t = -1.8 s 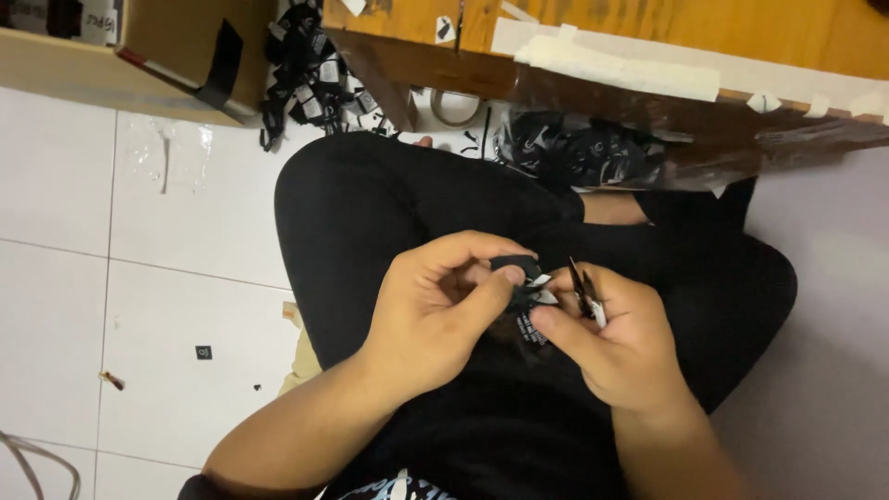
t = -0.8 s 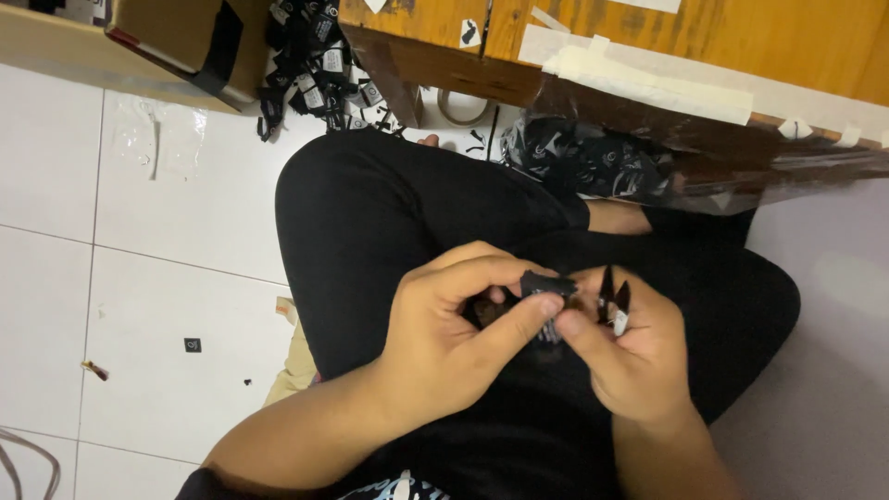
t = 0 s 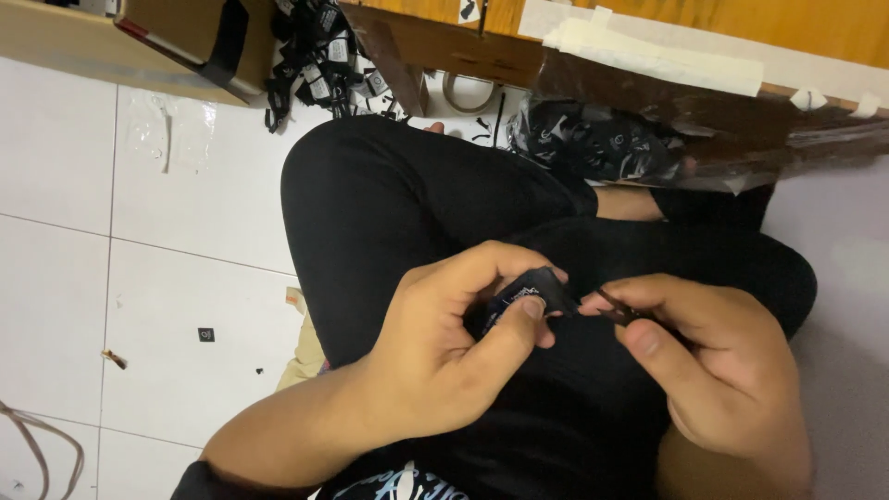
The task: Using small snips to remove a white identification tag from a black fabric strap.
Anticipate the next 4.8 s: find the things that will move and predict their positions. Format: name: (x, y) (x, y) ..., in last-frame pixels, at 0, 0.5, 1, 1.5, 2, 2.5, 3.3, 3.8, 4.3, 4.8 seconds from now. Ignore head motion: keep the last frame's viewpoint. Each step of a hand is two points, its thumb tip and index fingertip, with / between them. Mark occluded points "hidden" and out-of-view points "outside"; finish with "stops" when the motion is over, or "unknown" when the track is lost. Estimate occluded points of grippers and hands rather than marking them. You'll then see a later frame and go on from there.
small black thread snips: (628, 314) (629, 331) (625, 337) (629, 338) (629, 284) (620, 288) (632, 274) (661, 270) (660, 270) (637, 251)
black fabric strap with white tag: (535, 294) (543, 315) (541, 333) (541, 335) (536, 289) (534, 291) (544, 286) (563, 261) (568, 261) (560, 278)
left hand: (535, 306)/(557, 285) (548, 325)/(562, 325) (548, 345)/(564, 346) (538, 350)/(575, 324) (543, 320)/(559, 264) (546, 319)/(559, 226) (540, 293)/(542, 286) (546, 307)/(548, 291) (556, 290)/(555, 240) (552, 276)/(545, 255)
right hand: (629, 331)/(598, 307) (617, 353)/(593, 326) (614, 362)/(587, 340) (618, 369)/(594, 338) (578, 302)/(578, 256) (560, 303)/(562, 282) (568, 289)/(570, 268) (600, 277)/(608, 264) (599, 276)/(602, 270) (601, 262)/(584, 268)

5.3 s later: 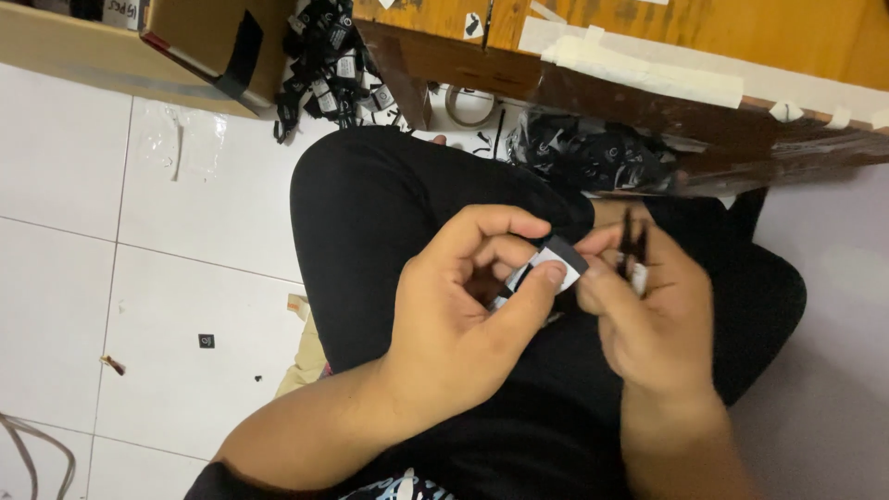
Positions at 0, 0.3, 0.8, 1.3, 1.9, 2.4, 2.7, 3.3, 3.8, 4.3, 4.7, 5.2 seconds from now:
small black thread snips: (632, 260) (638, 283) (648, 291) (598, 298) (589, 293) (584, 289) (582, 288) (586, 292) (585, 289) (591, 292) (586, 290) (582, 286)
black fabric strap with white tag: (550, 267) (548, 273) (546, 279) (541, 283) (537, 283) (533, 281) (532, 281) stops
left hand: (552, 277)/(544, 233) (557, 287)/(552, 249) (557, 287)/(554, 280) (558, 292)/(561, 296) (552, 292)/(558, 295) (550, 290)/(556, 297) (548, 290)/(554, 297) (546, 288)/(549, 291) (545, 286)/(552, 294) (539, 284)/(541, 287) stops
right hand: (589, 270)/(585, 251) (666, 278)/(597, 264) (681, 287)/(599, 270) (617, 297)/(560, 300) (608, 294)/(562, 305) (603, 296)/(566, 309) (598, 292)/(561, 311) (608, 290)/(566, 318) (606, 291)/(565, 318) (612, 292)/(564, 306) (606, 294)/(564, 312) (599, 292)/(564, 311)

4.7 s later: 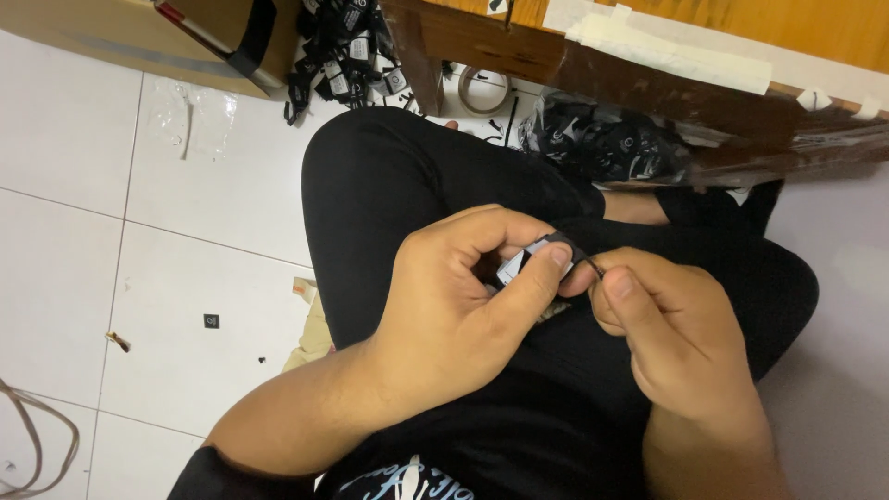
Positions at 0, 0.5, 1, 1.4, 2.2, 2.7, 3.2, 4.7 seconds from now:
left hand: (559, 261)/(561, 264) (556, 260)/(558, 264) (559, 263)/(562, 272) (560, 266)/(562, 270) (563, 266)/(569, 275) (561, 269)/(567, 277) (563, 274)/(564, 282) (562, 278)/(563, 287)
right hand: (620, 275)/(575, 296) (612, 275)/(575, 295) (616, 278)/(573, 291) (613, 278)/(572, 291) (609, 278)/(575, 289) (607, 274)/(576, 296) (608, 279)/(580, 298) (600, 278)/(572, 297)

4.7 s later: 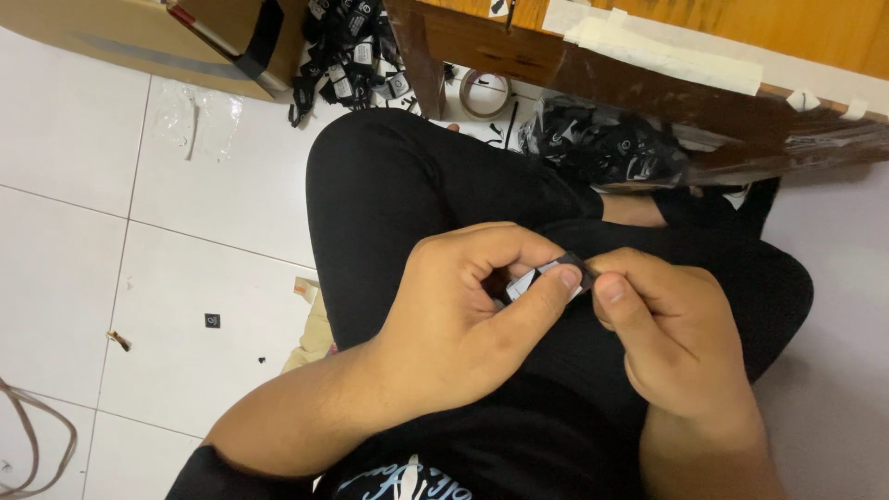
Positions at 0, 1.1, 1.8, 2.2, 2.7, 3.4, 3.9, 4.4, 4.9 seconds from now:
small black thread snips: (594, 276) (591, 277) (624, 281) (672, 281) (655, 266) (648, 287) (633, 284) (619, 279) (616, 279)
black fabric strap with white tag: (550, 271) (549, 279) (563, 278) (575, 274) (570, 283) (588, 285) (580, 267) stops
left hand: (566, 279)/(567, 287) (567, 290)/(568, 298) (568, 285)/(579, 285) (578, 288)/(600, 243) (579, 281)/(574, 268) (579, 291)/(582, 273) (570, 267)/(568, 258) (571, 272)/(570, 258) (572, 273)/(575, 264)
right hand: (603, 280)/(575, 298) (598, 285)/(577, 304) (641, 294)/(595, 273) (595, 291)/(601, 265) (595, 274)/(602, 261) (662, 291)/(612, 281) (660, 285)/(603, 304) (631, 290)/(598, 307) (624, 288)/(601, 309)

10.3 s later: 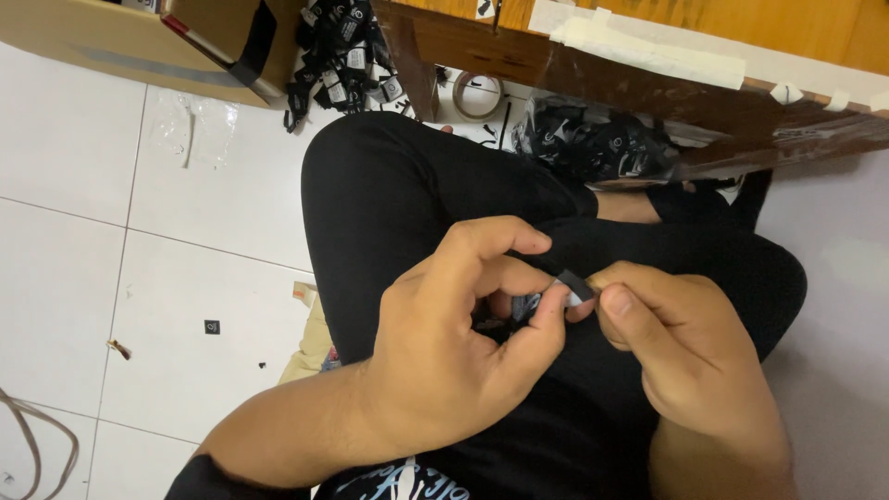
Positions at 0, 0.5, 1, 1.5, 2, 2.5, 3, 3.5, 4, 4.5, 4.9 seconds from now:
small black thread snips: (597, 290) (595, 291) (597, 294) (594, 294) (662, 269) (658, 270) (681, 249) (653, 251) (673, 284) (622, 272) (628, 267)
black fabric strap with white tag: (561, 293) (562, 294) (559, 295) (561, 298) (574, 283) (576, 263) (594, 275) (584, 292) (570, 275) (551, 280) (543, 278)
left hand: (562, 295)/(533, 237) (562, 295)/(533, 237) (557, 297)/(528, 239) (557, 302)/(533, 239) (561, 299)/(570, 273) (559, 320)/(585, 321) (587, 329)/(575, 305) (580, 297)/(572, 266) (568, 284)/(558, 267) (559, 283)/(548, 270) (550, 270)/(550, 244)
right hand: (610, 292)/(575, 323) (606, 293)/(577, 325) (609, 296)/(571, 323) (604, 294)/(578, 326) (611, 290)/(609, 258) (588, 291)/(599, 259) (635, 270)/(626, 250) (609, 275)/(598, 263) (589, 288)/(630, 234) (565, 287)/(566, 262) (597, 284)/(587, 247)

